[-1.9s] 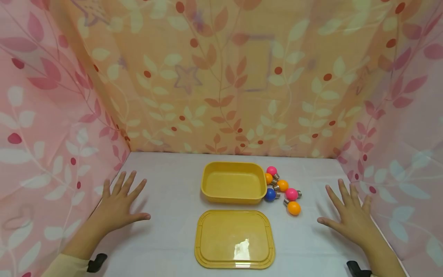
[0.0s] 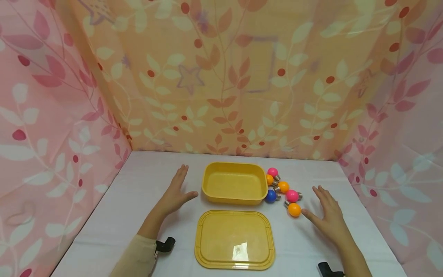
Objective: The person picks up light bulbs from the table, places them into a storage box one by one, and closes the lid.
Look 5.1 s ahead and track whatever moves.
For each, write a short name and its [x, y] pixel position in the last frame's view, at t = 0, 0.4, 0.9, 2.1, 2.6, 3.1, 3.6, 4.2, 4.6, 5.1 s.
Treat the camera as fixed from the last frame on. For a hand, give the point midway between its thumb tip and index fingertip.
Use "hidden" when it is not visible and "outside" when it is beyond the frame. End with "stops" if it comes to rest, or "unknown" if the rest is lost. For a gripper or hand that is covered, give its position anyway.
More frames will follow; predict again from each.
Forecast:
orange light bulb: [294, 210] [294, 210] [294, 210] [294, 209] [293, 210] [293, 205] [279, 186] [255, 170] [243, 168] [230, 169]
left hand: [191, 180] [197, 181] [200, 184] [205, 187] [205, 187] unknown
right hand: [308, 200] [306, 200] [301, 207] [296, 211] [295, 211] [295, 208] [282, 188] [256, 172] [243, 168] [230, 169]

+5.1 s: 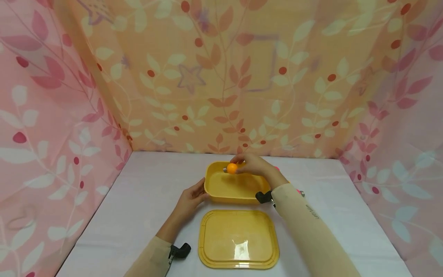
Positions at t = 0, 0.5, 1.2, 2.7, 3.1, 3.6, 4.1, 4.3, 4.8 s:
orange light bulb: [232, 168] [223, 174] stops
right hand: [232, 169] [223, 173] [220, 170] [250, 191] [265, 186] [288, 183] [298, 191] [297, 193] [294, 196]

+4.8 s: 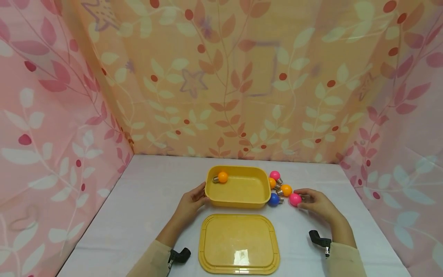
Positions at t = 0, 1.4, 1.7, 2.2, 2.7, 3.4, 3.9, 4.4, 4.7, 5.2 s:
pink light bulb: [296, 199] [299, 184] [292, 180] [272, 176] [254, 174] [235, 175] [223, 178] [218, 182] [216, 188] [214, 187]
right hand: [295, 200] [301, 184] [293, 180] [272, 176] [253, 174] [233, 176] [223, 179] [217, 182] [215, 184] [220, 179]

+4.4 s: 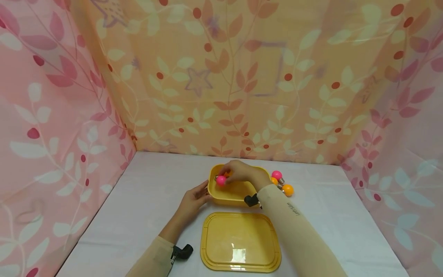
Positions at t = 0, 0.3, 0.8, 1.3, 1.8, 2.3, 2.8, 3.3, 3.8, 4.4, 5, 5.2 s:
right hand: [220, 181] [218, 182] [223, 178] [239, 186] [248, 190] [264, 184] [281, 180] [288, 181] [290, 185] [288, 189] stops

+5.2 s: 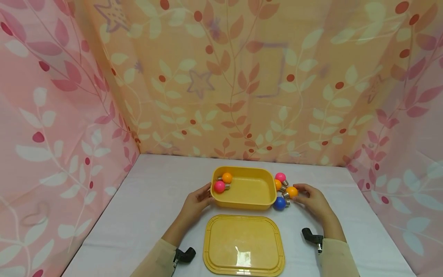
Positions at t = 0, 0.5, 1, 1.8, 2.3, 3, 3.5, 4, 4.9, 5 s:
orange light bulb: [292, 192] [293, 192] [294, 188] [291, 181] [285, 182] [268, 180] [253, 174] [244, 175] [237, 181] [236, 181]
right hand: [293, 192] [293, 191] [295, 188] [293, 182] [286, 182] [268, 180] [253, 175] [243, 175] [236, 180] [236, 180]

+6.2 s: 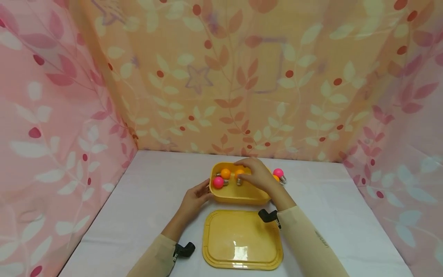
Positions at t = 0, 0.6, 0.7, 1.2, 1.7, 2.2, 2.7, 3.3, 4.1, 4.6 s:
orange light bulb: [276, 178] [276, 178] [276, 178] [276, 178] [276, 178] [276, 178] [277, 180] [278, 178] [278, 171] [269, 169]
right hand: [235, 171] [246, 179] [249, 178] [267, 173] [279, 176] [281, 183] [280, 185] [282, 183] [283, 175] [274, 174]

